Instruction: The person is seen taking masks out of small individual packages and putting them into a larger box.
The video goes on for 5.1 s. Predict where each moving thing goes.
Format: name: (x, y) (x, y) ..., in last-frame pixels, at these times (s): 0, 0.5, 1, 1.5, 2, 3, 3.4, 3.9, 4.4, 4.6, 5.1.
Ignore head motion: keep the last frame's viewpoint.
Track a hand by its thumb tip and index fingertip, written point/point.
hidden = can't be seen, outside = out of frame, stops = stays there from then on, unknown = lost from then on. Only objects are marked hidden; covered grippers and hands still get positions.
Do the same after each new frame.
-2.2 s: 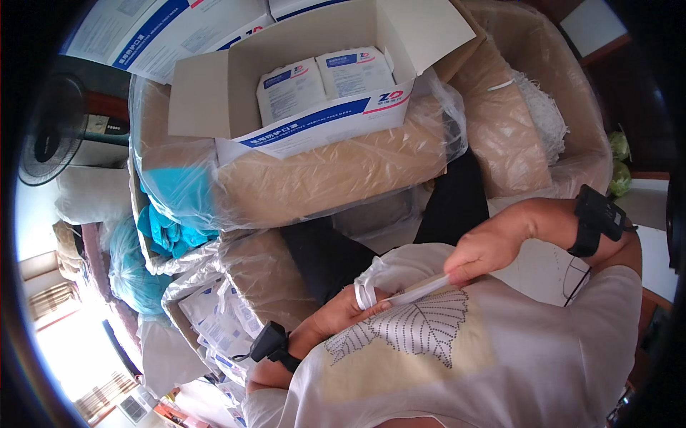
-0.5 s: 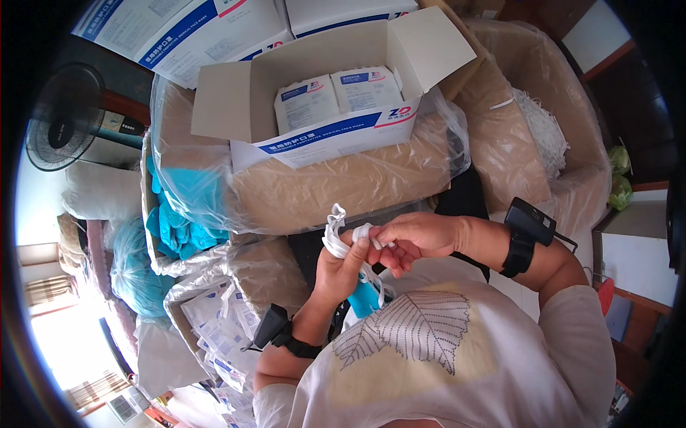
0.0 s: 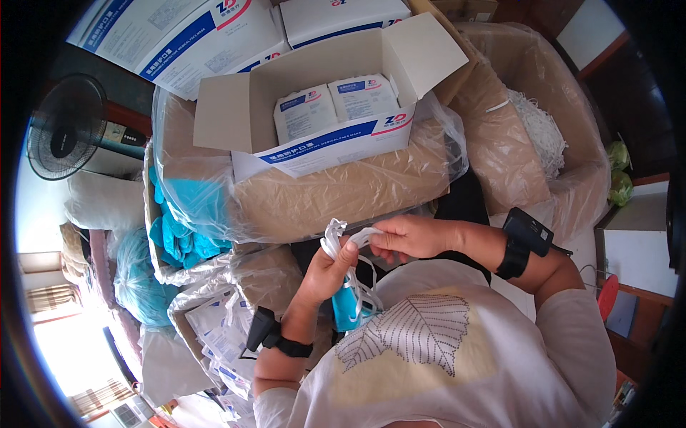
bunch of teal folded masks: (347, 308) (343, 316) (339, 323) (321, 279) (272, 243) (279, 215) (312, 225) (335, 237) (317, 268) (311, 275) (295, 278)
bunch of white elastic straps: (362, 238) (427, 301) (340, 275) (314, 240) (311, 257) (299, 203) (332, 174) (342, 182) (341, 216) (339, 225) (334, 248)
bunch of white elastic straps: (332, 238) (377, 295) (335, 247) (272, 218) (297, 161) (293, 154) (287, 161) (292, 160) hidden hidden hidden
left hand: (353, 244)/(357, 258) (384, 309)/(390, 305) (323, 257)/(345, 270) (288, 215)/(291, 205) (239, 134)/(242, 142) (204, 173)/(218, 169) (241, 191)/(265, 185) (308, 200)/(314, 188) (304, 217)/(303, 227) (306, 222)/(307, 221) (284, 223)/(286, 237)
right hand: (372, 240)/(379, 254) (458, 295)/(474, 297) (420, 237)/(418, 242) (368, 264)/(361, 267) (336, 298)/(320, 295) (292, 228)/(278, 203) (322, 177)/(304, 197) (327, 195)/(320, 206) (363, 230)/(361, 225) (347, 253)/(304, 197) (325, 237)/(325, 251)

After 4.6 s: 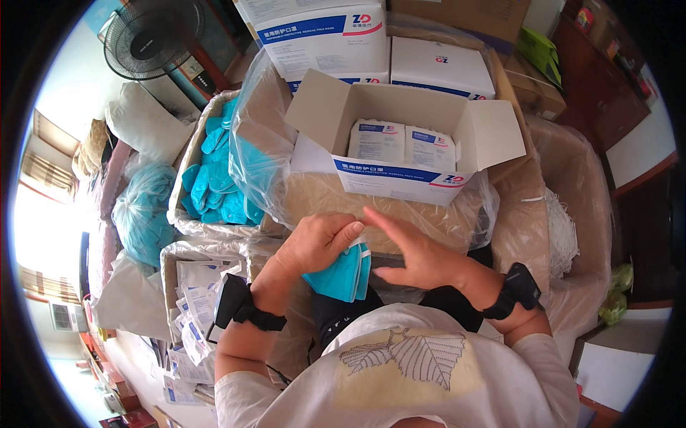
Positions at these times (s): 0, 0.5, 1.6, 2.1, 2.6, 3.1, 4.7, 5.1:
bunch of teal folded masks: (341, 273) (324, 271) (344, 256) (383, 311) (323, 232) (278, 222) (390, 248) (404, 249)
bunch of white elastic straps: (379, 243) (367, 260) (385, 216) (427, 293) (503, 246) (539, 223) hidden hidden
bunch of white elastic straps: hidden hidden hidden hidden (323, 268) (342, 241) (405, 230) (433, 211)
left hand: (359, 227)/(356, 228) (338, 221)/(330, 233) (357, 222)/(349, 222) (398, 288)/(386, 281) (298, 194)/(317, 201) (289, 158)/(294, 193) (388, 204)/(383, 209) (388, 208)/(380, 213)
right hand: (381, 266)/(373, 206) (365, 248)/(357, 259) (360, 225)/(375, 238) (409, 303)/(425, 322) (496, 257)/(495, 273) (553, 216)/(548, 218) (407, 242)/(420, 236) (488, 164)/(457, 178)

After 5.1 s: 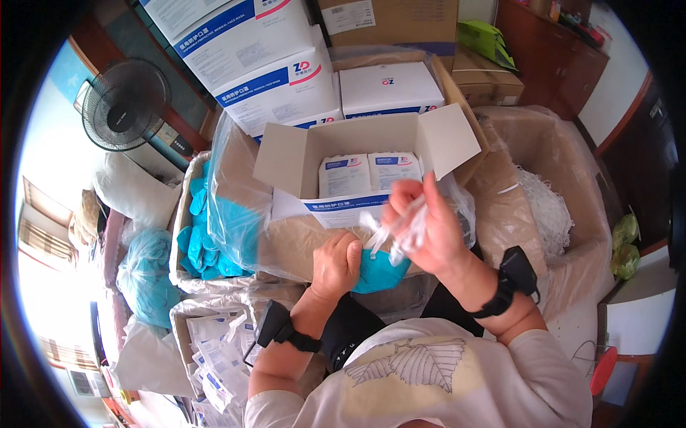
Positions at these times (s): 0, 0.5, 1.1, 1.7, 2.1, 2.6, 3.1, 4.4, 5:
bunch of teal folded masks: (377, 271) (325, 284) (369, 314) (267, 271) (279, 278) (196, 248) (200, 247) hidden hidden
bunch of white elastic straps: (394, 230) (342, 263) (409, 302) (559, 186) hidden hidden hidden hidden hidden
white and blue mask packet: hidden hidden hidden hidden hidden (371, 168) (371, 168) (360, 138) (376, 246)
left hand: (357, 237)/(353, 243) (328, 258)/(317, 260) (365, 302)/(352, 296) (231, 242)/(247, 258) (238, 259)/(252, 260) (177, 254)/(185, 264) (234, 245)/(221, 239) (339, 195)/(335, 186) (365, 228)/(365, 221)
right hand: (433, 174)/(403, 197) (336, 276)/(359, 278) (404, 314)/(424, 320) (556, 163)/(554, 171) (529, 149)/(525, 150) (476, 213)/(470, 209) (424, 180)/(423, 183) (378, 122)/(377, 127) (435, 219)/(437, 192)

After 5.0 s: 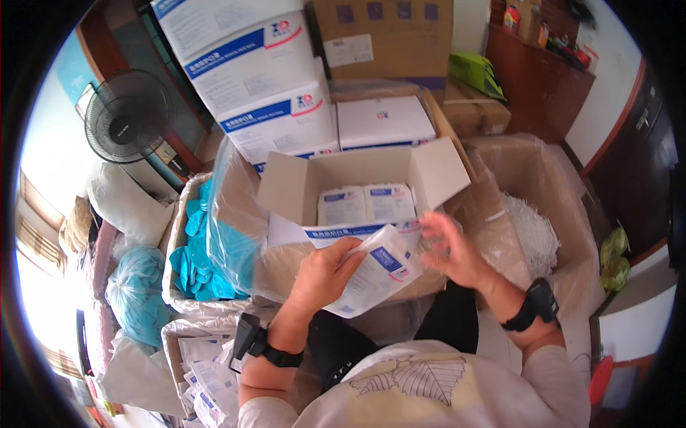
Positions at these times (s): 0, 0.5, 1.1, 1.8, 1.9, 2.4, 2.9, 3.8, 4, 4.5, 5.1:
white and blue mask packet: (372, 272) (360, 354) (355, 325) (344, 319) (342, 317) (344, 319) (341, 325) (341, 320) (341, 318) (343, 330) (289, 340)
bunch of teal masks with white straps: hidden hidden (343, 301) (344, 300) (339, 297) (343, 301) (338, 302) (338, 300) (337, 300) (339, 312) (377, 177)
left hand: (362, 255)/(362, 249) (375, 323)/(372, 321) (322, 273)/(327, 284) (310, 278)/(314, 281) (303, 276)/(311, 281) (310, 286)/(319, 288) (304, 285)/(312, 290) (305, 291)/(313, 291) (305, 294)/(313, 293) (310, 296)/(316, 297) (234, 339)/(244, 340)
right hand: (426, 247)/(428, 222) (388, 331)/(402, 323) (389, 347)/(403, 335) (360, 304)/(364, 293) (357, 300)/(359, 291) (361, 305)/(353, 290) (344, 304)/(338, 292) (348, 305)/(342, 288) (347, 307)/(340, 289) (347, 315)/(347, 302) (408, 191)/(387, 181)

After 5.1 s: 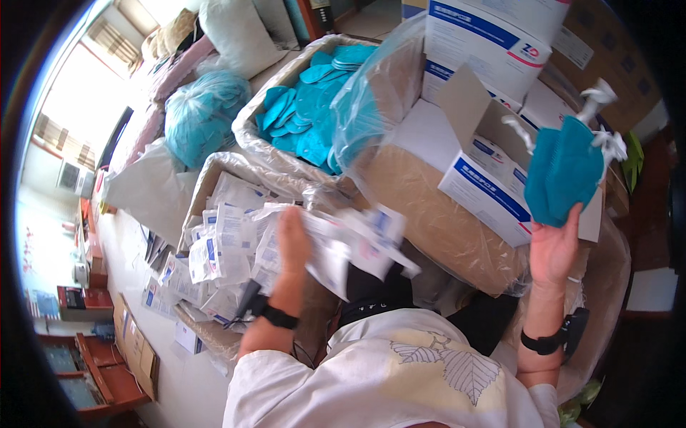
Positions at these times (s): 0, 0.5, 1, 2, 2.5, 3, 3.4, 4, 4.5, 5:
bunch of teal masks with white straps: (564, 171) (468, 194) (480, 245) (427, 176) (409, 209) (418, 252) (462, 283) (448, 295) (417, 222) (420, 239)
white and blue mask packet: hidden (499, 161) (499, 161) (499, 161) (472, 167) (569, 159) (529, 288) (487, 294) (462, 269) (462, 232)
left hand: (293, 209)/(300, 215) (398, 233)/(410, 209) (474, 244)/(474, 235) (423, 159)/(421, 147) (402, 195)/(402, 192) (422, 226)/(430, 223) (505, 256)/(514, 220) (494, 281)/(482, 272) (430, 174)/(430, 196) (429, 186)/(430, 207)
right hand: (582, 208)/(564, 181) (507, 215)/(491, 201) (498, 282)/(503, 274) (554, 218)/(538, 217) (491, 157)/(494, 168) (607, 175)/(603, 176) (558, 290)/(559, 290) (518, 298)/(521, 278) (484, 339)/(498, 336) (471, 259)/(484, 246)

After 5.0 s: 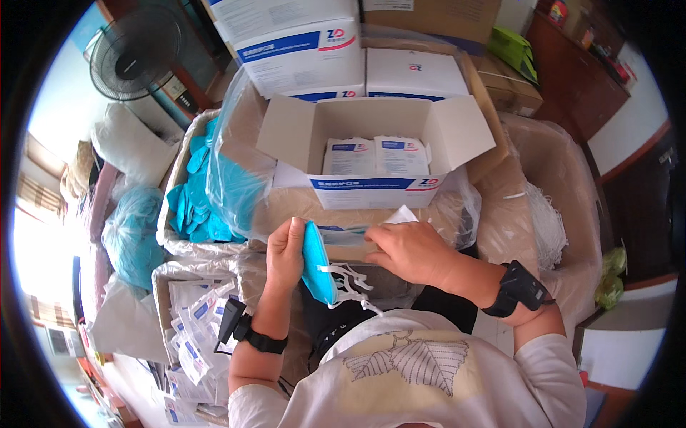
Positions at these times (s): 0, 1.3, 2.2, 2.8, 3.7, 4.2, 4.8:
bunch of teal masks with white straps: (316, 263) (231, 322) (316, 248) (349, 282) (354, 267) (357, 271) (297, 261)
white and blue mask packet: (354, 235) (252, 287) hidden hidden hidden hidden hidden
bunch of teal masks with white straps: (341, 230) (284, 116) (408, 263) (364, 274) (357, 267) (360, 271) (300, 262)
left hand: (296, 218)/(312, 232) (198, 295)/(213, 297) (293, 213)/(295, 223) (340, 230)/(355, 237) (345, 250)/(346, 240) (348, 244)/(347, 242) (287, 205)/(288, 212)
right hand: (368, 256)/(378, 237) (338, 111)/(332, 119) (409, 214)/(403, 219) (352, 231)/(351, 241) (360, 247)/(362, 233) (367, 263)/(372, 255) (403, 257)/(399, 267)

